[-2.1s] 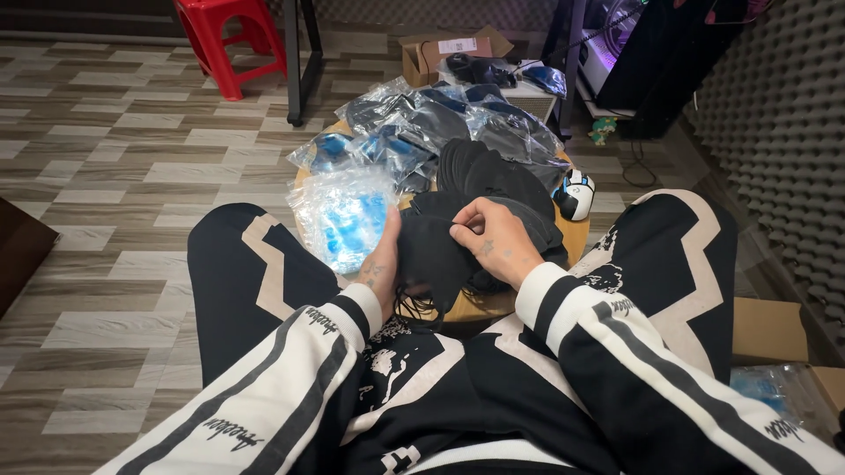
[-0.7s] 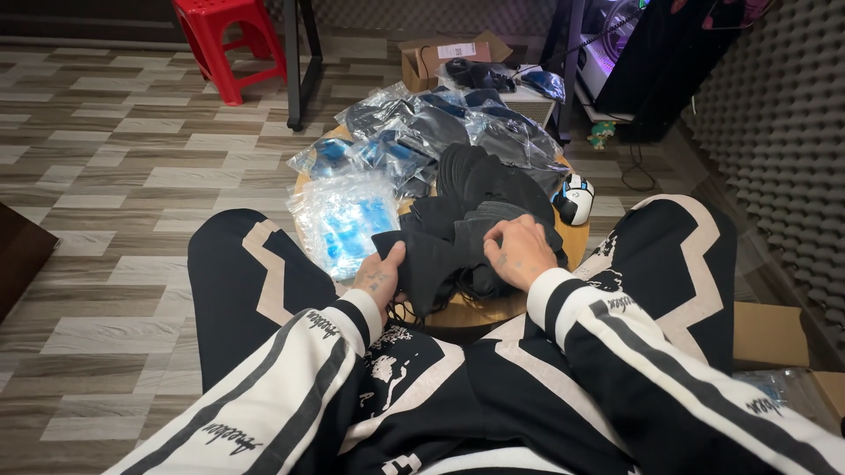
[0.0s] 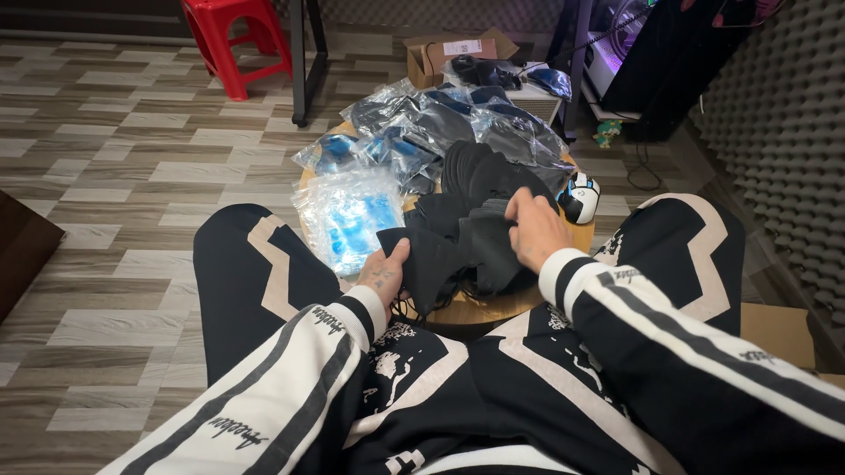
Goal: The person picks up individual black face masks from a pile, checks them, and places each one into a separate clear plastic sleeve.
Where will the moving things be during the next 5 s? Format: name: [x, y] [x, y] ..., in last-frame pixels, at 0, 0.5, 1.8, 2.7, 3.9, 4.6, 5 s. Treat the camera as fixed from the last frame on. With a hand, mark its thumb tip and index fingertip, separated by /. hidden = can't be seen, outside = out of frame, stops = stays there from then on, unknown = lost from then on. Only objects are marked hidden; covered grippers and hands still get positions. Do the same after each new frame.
black face mask: [494, 245] [514, 227] [438, 252] hidden hidden hidden hidden
left hand: [409, 237]/[405, 252] [398, 228]/[393, 242] [394, 206]/[422, 203] [426, 238]/[425, 254] [429, 235]/[427, 252] [408, 236]/[402, 251] [410, 236]/[404, 251]
right hand: [515, 231]/[511, 218] [537, 195]/[533, 188] [464, 239]/[460, 241] [459, 246]/[456, 249] [462, 248]/[461, 247] [508, 249]/[515, 231] [511, 249]/[528, 222]

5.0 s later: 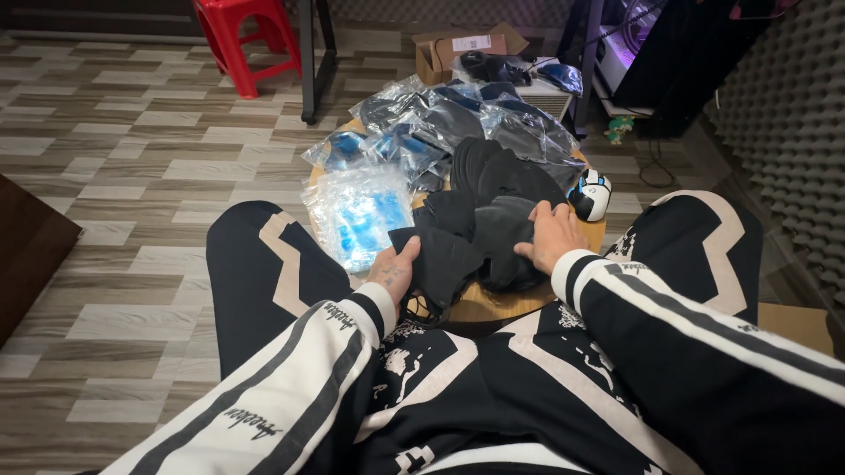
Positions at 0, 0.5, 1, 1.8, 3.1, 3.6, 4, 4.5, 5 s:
black face mask: [504, 237] [522, 218] [448, 253] [451, 254] hidden hidden hidden hidden hidden
black face mask: hidden hidden hidden hidden [503, 235] [507, 241] [518, 230] [471, 256] [453, 255]
left hand: [419, 234]/[413, 249] [414, 231]/[407, 247] [438, 234]/[431, 244] [409, 208]/[437, 205] [410, 228]/[401, 243] [415, 227]/[402, 241] [415, 228]/[402, 242] [417, 225]/[414, 240] [436, 227]/[439, 245]
right hand: [520, 248]/[538, 221] [563, 204]/[561, 200] [478, 240]/[480, 233] [479, 240]/[472, 244] [509, 257]/[507, 244] [525, 233]/[530, 211] [550, 205]/[549, 202] [496, 225]/[487, 223] [484, 236]/[486, 231]

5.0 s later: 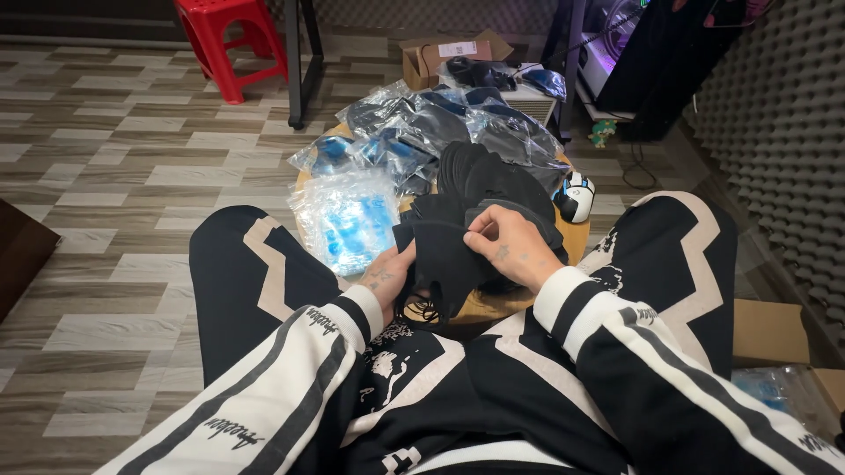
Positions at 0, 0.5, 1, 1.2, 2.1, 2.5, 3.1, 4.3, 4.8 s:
black face mask: hidden hidden hidden hidden [490, 235] [490, 235] [496, 240] [437, 254] [436, 255]
left hand: [422, 230]/[425, 248] [414, 226]/[416, 245] [396, 208]/[416, 202] [397, 205]/[422, 206] [403, 231]/[399, 247] [403, 231]/[397, 245] [396, 232]/[391, 246] [413, 211]/[409, 237] [391, 210]/[414, 205]
right hand: [469, 237]/[471, 233] [461, 230]/[460, 229] [460, 231]/[453, 238] [459, 230]/[454, 238] [494, 250]/[495, 245] [498, 257]/[497, 244] [520, 227]/[518, 218] [463, 234]/[465, 225] [460, 234]/[455, 243]

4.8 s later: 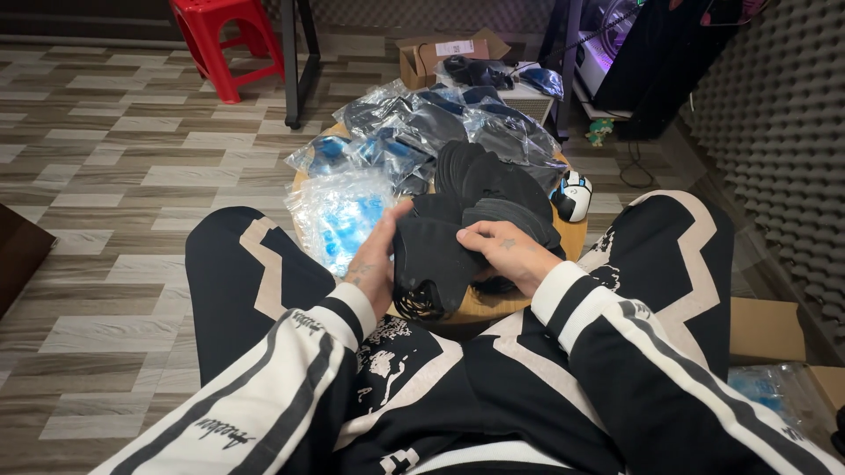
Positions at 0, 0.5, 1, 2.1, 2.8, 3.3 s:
black face mask: hidden hidden [487, 236] [491, 239] [498, 241] [433, 255]
left hand: [389, 210]/[412, 204] [409, 214]/[424, 221] [396, 237]/[386, 248] [399, 236]/[387, 247] [397, 229]/[380, 241] [423, 229]/[412, 234]
right hand: [458, 234]/[454, 242] [450, 232]/[447, 241] [485, 247]/[486, 243] [511, 234]/[513, 217] [527, 216]/[520, 210] [460, 234]/[463, 229]

